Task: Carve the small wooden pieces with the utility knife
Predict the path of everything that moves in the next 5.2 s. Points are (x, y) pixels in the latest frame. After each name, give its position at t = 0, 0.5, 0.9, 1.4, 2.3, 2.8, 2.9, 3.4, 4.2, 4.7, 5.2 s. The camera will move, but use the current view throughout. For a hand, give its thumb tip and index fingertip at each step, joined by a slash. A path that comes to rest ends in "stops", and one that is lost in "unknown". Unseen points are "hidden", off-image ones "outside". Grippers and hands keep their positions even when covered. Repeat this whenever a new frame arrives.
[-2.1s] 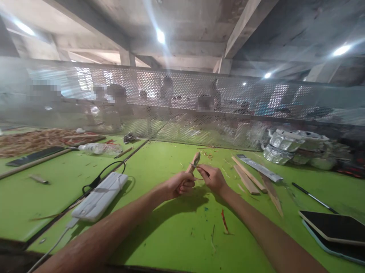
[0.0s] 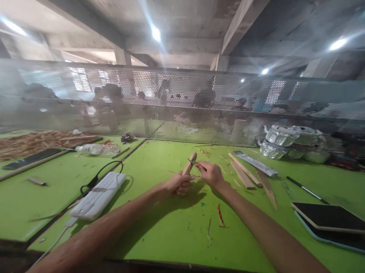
slim red-handled utility knife: (198, 165) (199, 164) (218, 155) (209, 157) (201, 161) (197, 161) (199, 161) (218, 156) (197, 160) (219, 152) (199, 161)
left hand: (196, 179)/(189, 175) (198, 181)/(190, 178) (195, 177)/(189, 176) (194, 173)/(192, 182) (196, 175)/(184, 175) (195, 177)/(185, 177) (195, 179)/(185, 178) (198, 184)/(186, 181) (193, 177)/(184, 178) (195, 176)/(184, 177) (197, 175)/(188, 176)
right hand: (196, 164)/(193, 167) (202, 159)/(201, 163) (215, 151)/(213, 159) (206, 155)/(204, 160) (198, 160)/(197, 162) (198, 160)/(198, 161) (199, 160)/(199, 162) (215, 153)/(214, 156) (197, 159)/(199, 164) (218, 151)/(218, 155) (198, 159)/(197, 161)

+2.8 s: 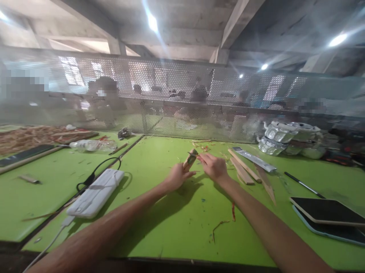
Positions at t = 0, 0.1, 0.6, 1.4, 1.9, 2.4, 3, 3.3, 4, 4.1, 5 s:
small flat wooden piece with a dark green patch: (189, 162) (189, 163) (194, 167) (188, 163) stops
slim red-handled utility knife: (198, 157) (200, 158) (219, 152) (198, 156) (220, 148) (199, 157) (200, 156) (202, 156) (200, 156) (199, 155) (219, 152)
left hand: (195, 173)/(185, 173) (195, 175)/(186, 175) (199, 180)/(186, 178) (194, 173)/(185, 174) (195, 172)/(185, 173) (197, 172)/(188, 172) (197, 173)/(188, 174) (197, 172)/(189, 174) (199, 174)/(191, 176) stops
right hand: (199, 156)/(198, 157) (200, 156)/(199, 158) (215, 149)/(214, 152) (198, 156)/(199, 160) (219, 147)/(218, 151) (199, 156)/(198, 157) (200, 155)/(200, 157) (200, 154)/(200, 158) (201, 154)/(199, 157) (200, 155)/(198, 159) (217, 149)/(217, 156)

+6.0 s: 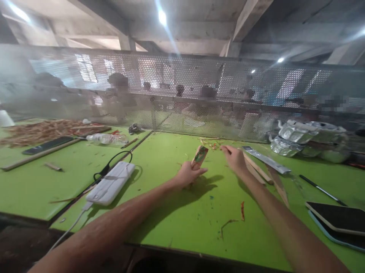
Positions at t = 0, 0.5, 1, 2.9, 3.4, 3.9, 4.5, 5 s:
slim red-handled utility knife: (225, 149) (207, 160) (209, 157) hidden (206, 162) (209, 160) (212, 157) (212, 156)
left hand: (207, 169)/(198, 172) (208, 169)/(198, 171) (209, 170)/(196, 173) (206, 172)/(204, 163) (206, 171)/(202, 165) (207, 169)/(198, 167) (196, 162)/(197, 165) (196, 161)/(198, 163)
right hand: (222, 145)/(220, 149) (203, 160)/(199, 162) (206, 156)/(204, 157) unknown

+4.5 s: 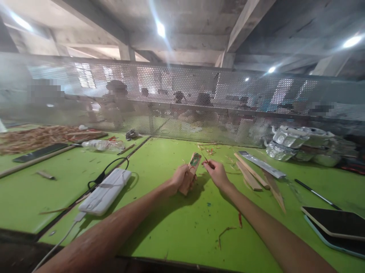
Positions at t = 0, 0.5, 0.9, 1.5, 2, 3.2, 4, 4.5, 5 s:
small flat wooden piece with a dark green patch: (190, 173) (191, 172) (191, 168) (190, 162) stops
slim red-handled utility knife: (209, 163) (209, 162) (206, 164) (201, 167) (200, 169) (199, 169) stops
left hand: (192, 169)/(194, 171) (193, 168)/(195, 169) (191, 168)/(194, 167) (190, 170)/(191, 164) (192, 169)/(192, 162) (196, 167)/(190, 163) stops
right hand: (202, 162)/(201, 166) (202, 159)/(203, 167) (201, 162)/(200, 165) (199, 166)/(194, 166) (197, 169)/(193, 169) (198, 169)/(191, 167) (198, 169)/(192, 169) stops

